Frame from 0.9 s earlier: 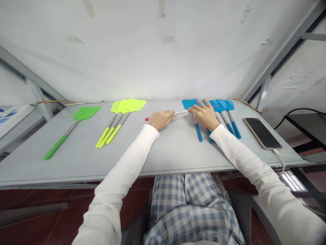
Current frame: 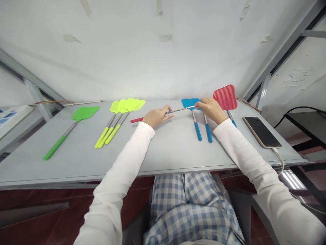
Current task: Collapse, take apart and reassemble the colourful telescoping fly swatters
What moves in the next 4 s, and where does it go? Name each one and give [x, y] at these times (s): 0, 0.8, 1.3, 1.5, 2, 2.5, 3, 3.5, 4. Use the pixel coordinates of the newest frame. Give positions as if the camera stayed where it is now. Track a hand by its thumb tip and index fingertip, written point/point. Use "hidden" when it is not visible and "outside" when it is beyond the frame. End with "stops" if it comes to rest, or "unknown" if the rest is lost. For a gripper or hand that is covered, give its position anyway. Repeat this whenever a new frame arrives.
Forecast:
red fly swatter: [184, 109] [176, 101] [174, 104] [174, 103] [180, 109] [179, 116] [181, 105] [178, 112] [186, 116]
left hand: [172, 117]/[168, 111] [137, 108]/[135, 111] [135, 106]/[131, 112] [139, 103]/[134, 109] [163, 111]/[158, 113] [175, 115]/[171, 118] [179, 111]/[176, 112] [182, 116]/[182, 117] [190, 118]/[187, 114]
right hand: [197, 106]/[196, 107] [222, 97]/[223, 93] [219, 101]/[217, 101] [216, 100]/[213, 100] [203, 107]/[200, 107] [189, 114]/[185, 115] [192, 106]/[193, 92] [189, 115]/[188, 107] [200, 113]/[198, 109]

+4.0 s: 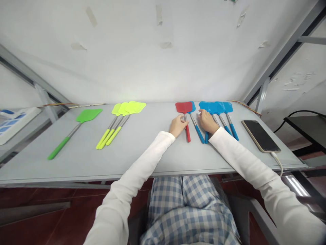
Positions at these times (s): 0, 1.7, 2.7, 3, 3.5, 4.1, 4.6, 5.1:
red fly swatter: [185, 118] [197, 124] stops
neon yellow fly swatter: [123, 122] hidden [182, 105] [154, 98] [170, 113] [173, 116] [173, 112] [164, 119]
right hand: [199, 116]/[197, 112] [188, 120]/[189, 119] [209, 102]/[206, 104] [219, 98]/[217, 100] [203, 106]/[200, 101] [197, 113]/[198, 114] [197, 113]/[197, 113] [193, 118]/[190, 108]

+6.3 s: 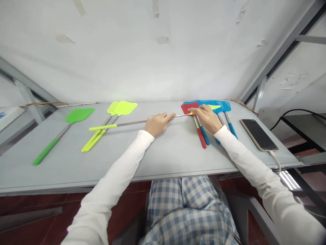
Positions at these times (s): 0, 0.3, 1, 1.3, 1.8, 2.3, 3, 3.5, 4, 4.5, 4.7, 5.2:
neon yellow fly swatter: [158, 120] [157, 120] [159, 123] [187, 112] [183, 109] [178, 121] [179, 112] [172, 115] [117, 105] [145, 111] [146, 113] [153, 112]
left hand: [172, 119]/[173, 115] [173, 118]/[174, 115] [181, 121]/[179, 117] [168, 117]/[164, 117] [162, 117]/[159, 117] [171, 122]/[169, 122] [165, 116]/[162, 117] [167, 117]/[163, 118] [98, 102]/[102, 114] [139, 111]/[132, 117] [144, 114]/[139, 116] [150, 113]/[154, 110]
right hand: [195, 112]/[188, 111] [195, 110]/[190, 110] [186, 118]/[186, 117] [204, 107]/[202, 108] [208, 104]/[207, 105] [187, 120]/[188, 122] [194, 110]/[194, 112] [193, 112]/[194, 114] unknown

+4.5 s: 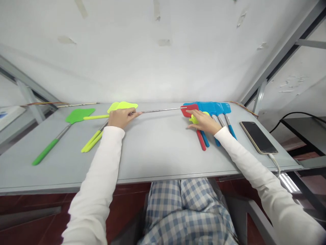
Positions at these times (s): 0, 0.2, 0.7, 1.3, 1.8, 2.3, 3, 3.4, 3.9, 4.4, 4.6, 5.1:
neon yellow fly swatter: [145, 112] [146, 114] [153, 113] [156, 113] [156, 111] [158, 114] [156, 121] [156, 122] [157, 123] [161, 121] [180, 117] [180, 113]
left hand: [139, 112]/[132, 118] [144, 114]/[138, 117] [150, 114]/[154, 111] [152, 115]/[150, 116] [150, 113]/[149, 115] [157, 116]/[160, 113] [175, 119]/[174, 117] [178, 120]/[174, 119] [179, 121]/[176, 119] [182, 120]/[178, 118] [177, 121]/[174, 118] [157, 116]/[153, 117]
right hand: [188, 122]/[187, 113] [194, 118]/[201, 109] [198, 118]/[207, 112] [204, 109]/[210, 103] [208, 106]/[206, 98] [209, 106]/[209, 99] [204, 111]/[207, 106] [203, 114]/[205, 108] [203, 115]/[204, 109] [191, 116]/[187, 112] [202, 111]/[199, 113] [201, 111]/[202, 112]

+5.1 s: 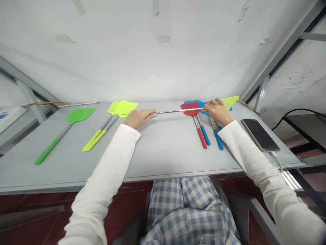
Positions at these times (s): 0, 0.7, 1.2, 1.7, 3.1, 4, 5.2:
neon yellow fly swatter: [181, 111] [184, 111] [185, 109] [176, 106] [183, 115] [186, 119] [200, 123]
neon yellow fly swatter: [110, 124] [110, 124] [110, 124] [110, 124] [110, 124] [110, 124] [142, 118]
left hand: [157, 115]/[154, 116] [162, 115]/[156, 117] [155, 114]/[151, 117] [145, 112]/[140, 115] [176, 121]/[172, 121] [186, 124]/[185, 124] [142, 118]/[143, 117]
right hand: [202, 109]/[203, 110] [196, 110]/[191, 108] [200, 108]/[198, 109] [210, 102]/[210, 103] [193, 109]/[188, 104] [198, 121]/[201, 114] [184, 121]/[178, 115]

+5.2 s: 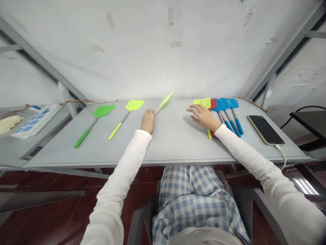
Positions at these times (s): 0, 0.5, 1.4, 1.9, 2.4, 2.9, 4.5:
neon yellow fly swatter: [155, 112] [182, 108] [184, 104] [189, 112] [185, 102] [183, 104] [207, 121]
left hand: [154, 113]/[155, 113] [182, 109]/[182, 109] [169, 108]/[170, 107] [182, 115]/[178, 111] [151, 106]/[147, 109] [144, 108]/[140, 112] [187, 115]/[185, 120]
right hand: [192, 115]/[186, 111] [192, 112]/[191, 104] [200, 103]/[199, 104] [189, 115]/[191, 114] [219, 98]/[217, 101] [222, 100]/[220, 101] [183, 115]/[177, 116]

